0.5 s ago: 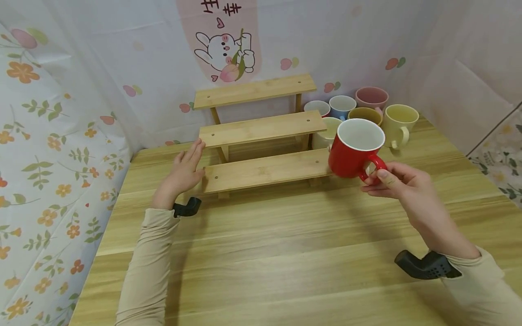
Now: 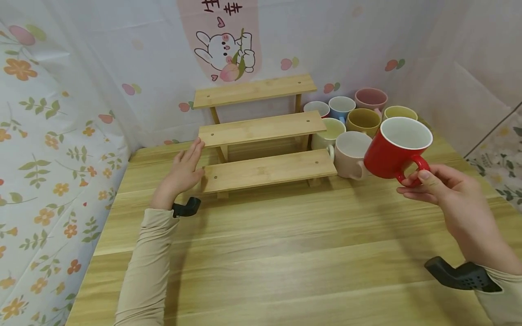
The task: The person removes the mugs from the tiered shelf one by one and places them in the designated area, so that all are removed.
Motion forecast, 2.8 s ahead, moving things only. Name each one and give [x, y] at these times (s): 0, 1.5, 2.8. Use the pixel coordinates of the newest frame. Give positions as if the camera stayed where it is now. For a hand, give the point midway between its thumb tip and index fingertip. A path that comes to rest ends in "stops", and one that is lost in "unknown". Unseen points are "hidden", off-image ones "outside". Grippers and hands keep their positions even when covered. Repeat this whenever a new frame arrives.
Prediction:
right hand: [416, 173] [394, 168] [390, 164]

